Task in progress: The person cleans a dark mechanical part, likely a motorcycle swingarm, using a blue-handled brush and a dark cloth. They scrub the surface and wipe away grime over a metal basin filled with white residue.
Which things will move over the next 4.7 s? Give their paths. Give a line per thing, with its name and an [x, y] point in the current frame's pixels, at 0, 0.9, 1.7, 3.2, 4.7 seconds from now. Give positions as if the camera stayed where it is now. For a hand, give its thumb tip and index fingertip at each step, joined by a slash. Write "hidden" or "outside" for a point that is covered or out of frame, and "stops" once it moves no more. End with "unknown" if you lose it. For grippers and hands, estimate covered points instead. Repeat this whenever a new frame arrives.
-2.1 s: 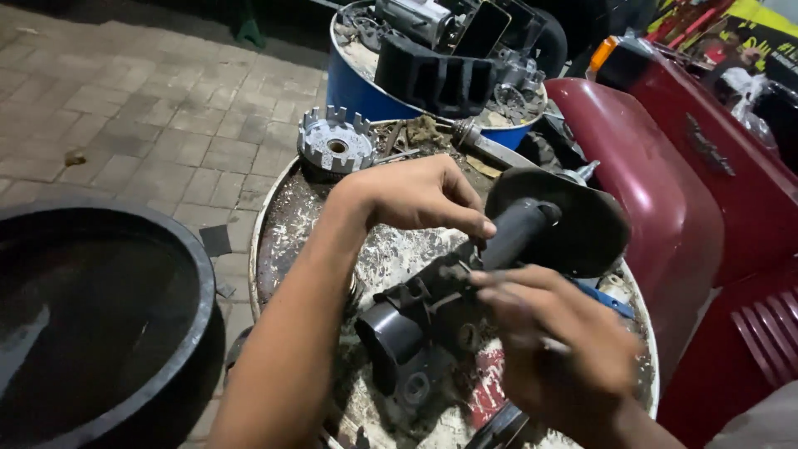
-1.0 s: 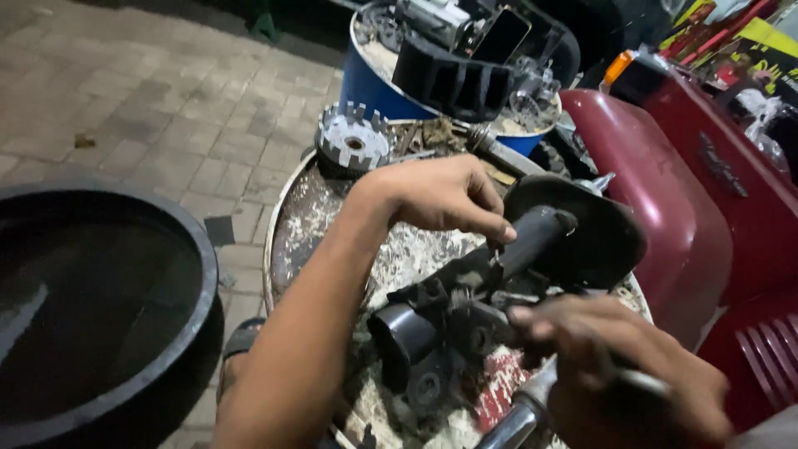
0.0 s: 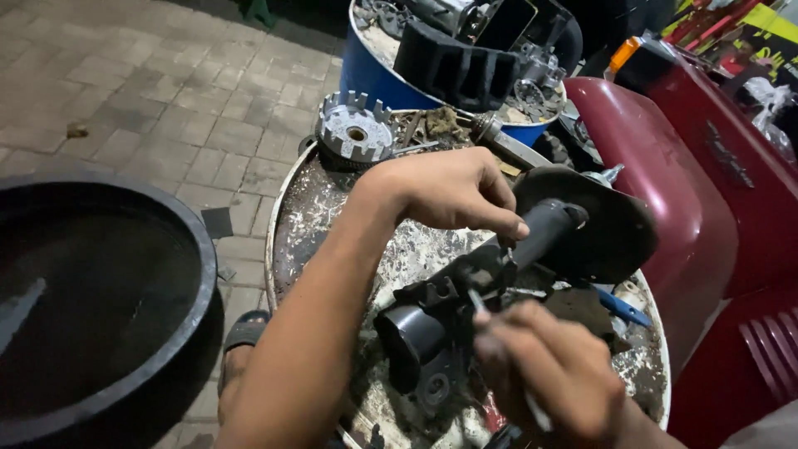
small gray-handled brush: [507, 358] [508, 332] [488, 330] [591, 330] [565, 284]
right hand: [486, 337]/[483, 326] [485, 308]/[484, 306] [482, 332]/[473, 333] [610, 297]/[560, 322] [539, 279]/[525, 328]

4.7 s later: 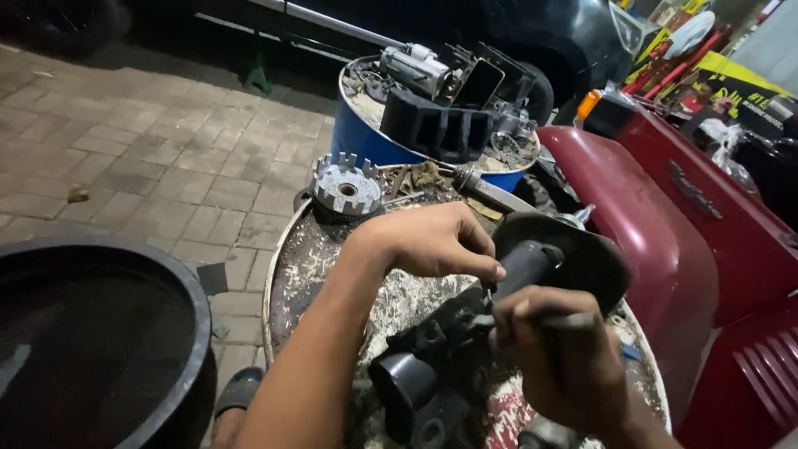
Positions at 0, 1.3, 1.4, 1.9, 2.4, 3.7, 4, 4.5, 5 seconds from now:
black shock absorber strut: [501, 291] [499, 298] [499, 299] [499, 300] [500, 290] [487, 294] [485, 289] [495, 301] [510, 308]
small gray-handled brush: [536, 322] [488, 403] [484, 409] [536, 359] [521, 325] [486, 345] [491, 338] [519, 358] [518, 365]
right hand: [512, 318]/[507, 366] [475, 448]/[449, 434] outside/[452, 448] [564, 372]/[534, 346] [497, 337]/[503, 310] [467, 338]/[452, 319] [467, 331]/[459, 313] [488, 343]/[468, 329] [487, 360]/[484, 338]

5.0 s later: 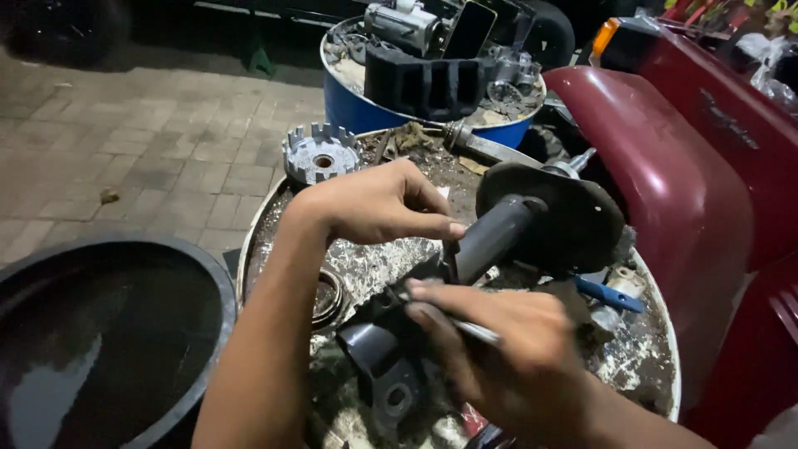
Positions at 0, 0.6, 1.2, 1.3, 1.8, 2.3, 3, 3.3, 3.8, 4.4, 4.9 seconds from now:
black shock absorber strut: [466, 261] [468, 260] [468, 260] [469, 257] [468, 256] [469, 257] [469, 254] [473, 256] [459, 264] [427, 272] [422, 240]
small gray-handled brush: [451, 319] [487, 397] [496, 379] [494, 326] [507, 339] [481, 348] [472, 332] [467, 337] [462, 343] [507, 257] [385, 164]
left hand: [463, 234]/[447, 252] [462, 235]/[444, 252] [461, 233]/[448, 249] [463, 233]/[449, 250] [460, 235]/[454, 249] [458, 233]/[452, 246] [462, 234]/[441, 250] [467, 233]/[443, 253] [459, 235]/[449, 251] [457, 269]/[464, 249] [395, 205]/[404, 180]
right hand: [417, 317]/[415, 294] [464, 430]/[433, 357] [452, 367]/[435, 345] [455, 332]/[448, 314] [463, 340]/[456, 326] [431, 334]/[420, 322] [429, 327]/[420, 302] [426, 320]/[425, 294] [425, 328]/[420, 306] [474, 247]/[482, 241] [450, 263]/[447, 218]

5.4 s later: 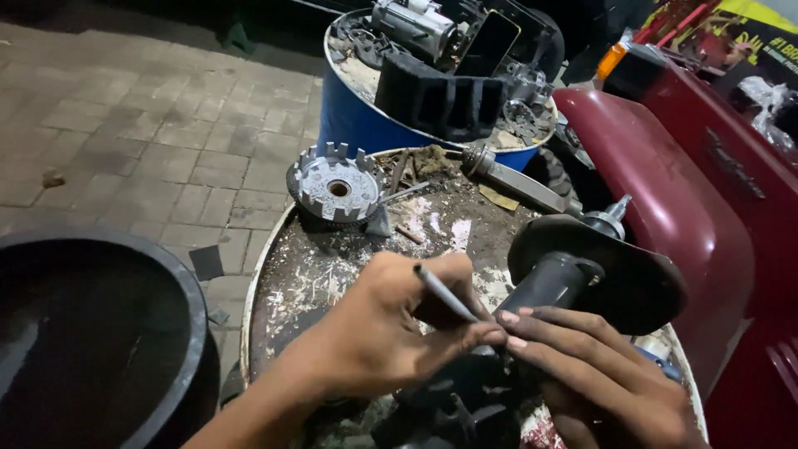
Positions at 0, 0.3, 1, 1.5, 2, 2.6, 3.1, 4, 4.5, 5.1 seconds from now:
black shock absorber strut: [511, 318] [511, 327] [529, 327] [533, 322] [535, 322] [537, 317] [538, 316] [549, 344] [518, 347] [513, 360]
small gray-handled brush: [455, 303] [418, 349] [397, 293] [408, 314] [412, 305] [400, 269] [425, 298] [416, 339] [387, 294] hidden
dark scrubbing cloth: hidden hidden hidden hidden hidden hidden hidden [575, 365] [575, 365] [548, 278]
left hand: [499, 343]/[473, 338] [466, 400]/[452, 379] [443, 324]/[432, 317] [448, 347]/[431, 344] [461, 345]/[436, 333] [447, 298]/[427, 293] [463, 324]/[443, 323] [459, 370]/[455, 362] [411, 330]/[381, 280] [597, 361]/[563, 357]
right hand: [542, 381]/[506, 342] [539, 400]/[512, 341] [546, 411]/[516, 341] [551, 408]/[514, 340] [554, 413]/[518, 343] [554, 414]/[518, 340] [554, 416]/[520, 344] [634, 350]/[617, 305] [633, 354]/[651, 313] [620, 387]/[625, 322]

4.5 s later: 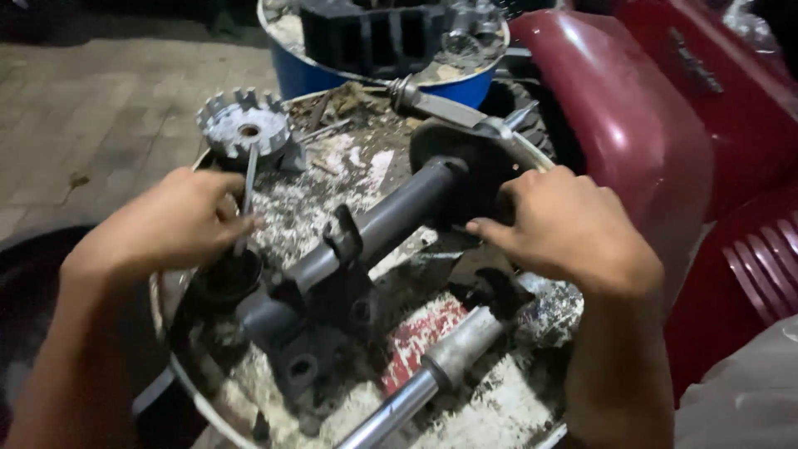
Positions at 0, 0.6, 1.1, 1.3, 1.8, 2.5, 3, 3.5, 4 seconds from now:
dark scrubbing cloth: [486, 274] [421, 180] [394, 213] [437, 246] [437, 191] [441, 159] [393, 188] [399, 168] [397, 213]
left hand: [265, 225]/[251, 192] [372, 215]/[353, 218] [360, 221]/[339, 215] [355, 223]/[339, 221] [352, 219]/[332, 220] [349, 220]/[327, 220] [345, 217]/[337, 215] [344, 216]/[326, 215] [368, 211]/[338, 218]
right hand: [468, 228]/[506, 196] [409, 241]/[403, 181] [404, 271]/[396, 235] [453, 280]/[433, 217] [448, 237]/[445, 217] [428, 196]/[436, 197] [377, 202]/[363, 194] [387, 185]/[392, 196] [385, 229]/[378, 231]

